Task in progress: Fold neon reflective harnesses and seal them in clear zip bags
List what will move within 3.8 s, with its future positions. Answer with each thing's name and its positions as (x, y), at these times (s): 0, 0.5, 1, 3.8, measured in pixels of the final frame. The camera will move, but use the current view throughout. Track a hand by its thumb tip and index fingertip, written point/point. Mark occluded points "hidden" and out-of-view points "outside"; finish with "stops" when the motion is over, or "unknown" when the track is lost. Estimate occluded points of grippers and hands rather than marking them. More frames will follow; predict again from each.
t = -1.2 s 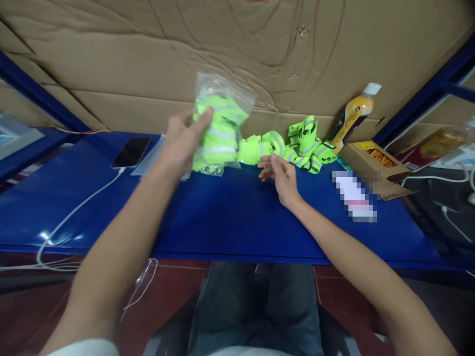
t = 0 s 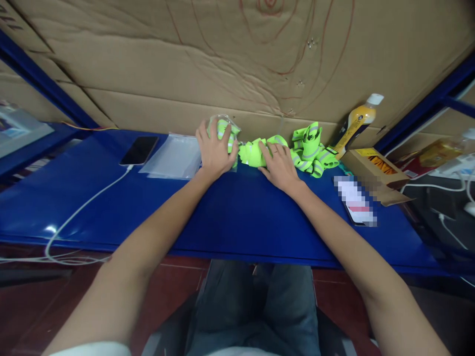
neon reflective harness: (260, 151) (287, 120) (270, 141) (278, 118)
left hand: (244, 146)/(236, 128) (267, 127)/(265, 140) (264, 146)/(266, 145) unknown
right hand: (261, 167)/(260, 143) (277, 150)/(275, 134) (276, 153)/(285, 128) (285, 93)/(296, 95)

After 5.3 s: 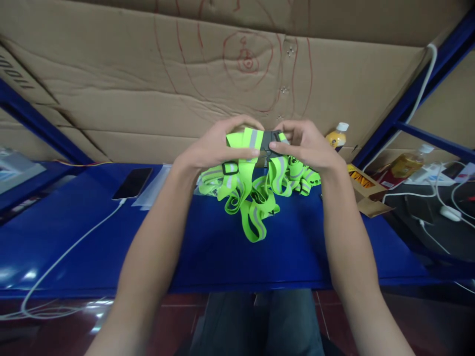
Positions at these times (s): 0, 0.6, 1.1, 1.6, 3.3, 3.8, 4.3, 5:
neon reflective harness: (254, 175) (265, 164) (273, 156) (257, 174) (240, 178) (244, 168) (254, 189) (256, 196)
left hand: (264, 162)/(263, 137) (266, 145)/(254, 145) (243, 144)/(233, 130) (263, 144)/(263, 132) outside/(43, 122) unknown

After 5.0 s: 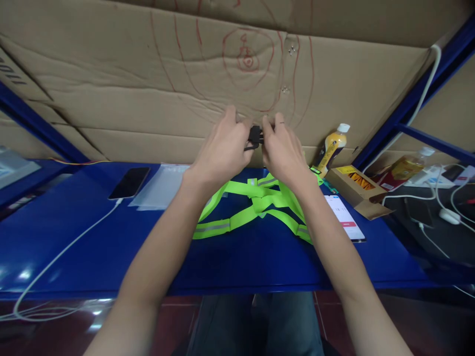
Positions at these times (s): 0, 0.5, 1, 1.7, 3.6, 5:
neon reflective harness: (256, 198) (256, 199) (258, 190) (263, 190) (251, 170) (256, 167)
left hand: (250, 144)/(258, 134) (254, 147)/(261, 137) (247, 144)/(255, 129) (269, 149)/(268, 143) (264, 144)/(253, 142) (272, 114)/(265, 134)
right hand: (258, 139)/(258, 124) (259, 140)/(256, 116) (252, 155)/(250, 117) (272, 153)/(280, 143) unknown

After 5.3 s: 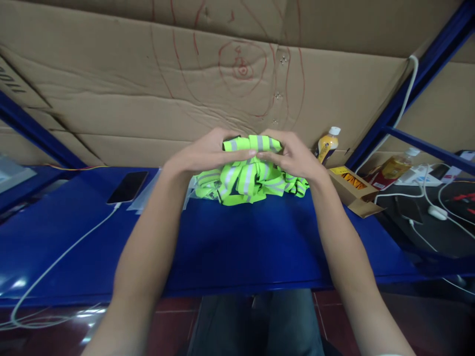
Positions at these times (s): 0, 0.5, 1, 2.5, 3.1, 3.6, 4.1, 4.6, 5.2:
neon reflective harness: (249, 168) (249, 162) (253, 160) (247, 148) (252, 168) (263, 189) (258, 193) (250, 196) (259, 202)
left hand: (261, 147)/(252, 154) (255, 159)/(252, 140) (244, 112)/(249, 146) unknown
right hand: (252, 155)/(259, 153) (253, 168)/(247, 141) (257, 157)/(261, 153) (258, 156)/(246, 129) (268, 140)/(247, 154) (271, 166)/(262, 174) (259, 183)/(264, 182) (255, 181)/(251, 182) (262, 182)/(264, 190)

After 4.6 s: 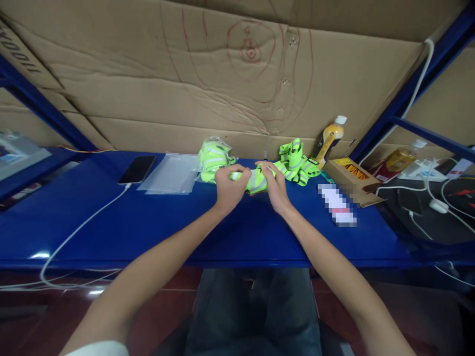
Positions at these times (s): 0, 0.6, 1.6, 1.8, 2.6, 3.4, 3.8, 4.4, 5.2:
neon reflective harness: (254, 180) (262, 186) (262, 186) (262, 187) (263, 181) (276, 175) (275, 176) (278, 174) (268, 200)
clear zip bag: (173, 174) (173, 174) (173, 174) (173, 174) (173, 174) (173, 174) (189, 178) (266, 173) (252, 187)
left hand: (249, 170)/(250, 178) (265, 185)/(267, 175) (257, 184)/(263, 182) (262, 185)/(269, 177) (271, 168)/(265, 179) unknown
right hand: (259, 165)/(255, 167) (266, 168)/(267, 176) (260, 165)/(256, 175) (261, 164)/(258, 174) (264, 164)/(271, 172) (285, 154)/(289, 162) (282, 156)/(287, 165) (285, 153)/(288, 159) (254, 192)/(248, 181)

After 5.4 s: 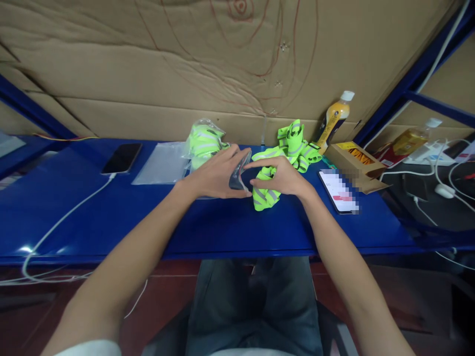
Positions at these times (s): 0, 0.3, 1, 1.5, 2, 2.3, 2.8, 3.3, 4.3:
neon reflective harness: (266, 187) (265, 192) (269, 205) (271, 206) (269, 204) (268, 205) (268, 195) (290, 165) (263, 165)
clear zip bag: (236, 176) (228, 192) (225, 190) (225, 184) (230, 183) (222, 194) (226, 186) (228, 165) (238, 170)
left hand: (250, 195)/(253, 154) (256, 191)/(260, 170) (256, 194)/(259, 170) (245, 192)/(253, 163) (250, 184)/(269, 160) (249, 178)/(245, 174) (235, 187)/(251, 144) (246, 178)/(243, 133) (261, 191)/(253, 147)
right hand: (250, 181)/(241, 170) (250, 187)/(242, 181) (253, 199)/(241, 188) (251, 202)/(241, 193) (250, 200)/(235, 177) (250, 202)/(239, 187) (251, 193)/(250, 191) (285, 144)/(285, 139) (263, 140)/(266, 147)

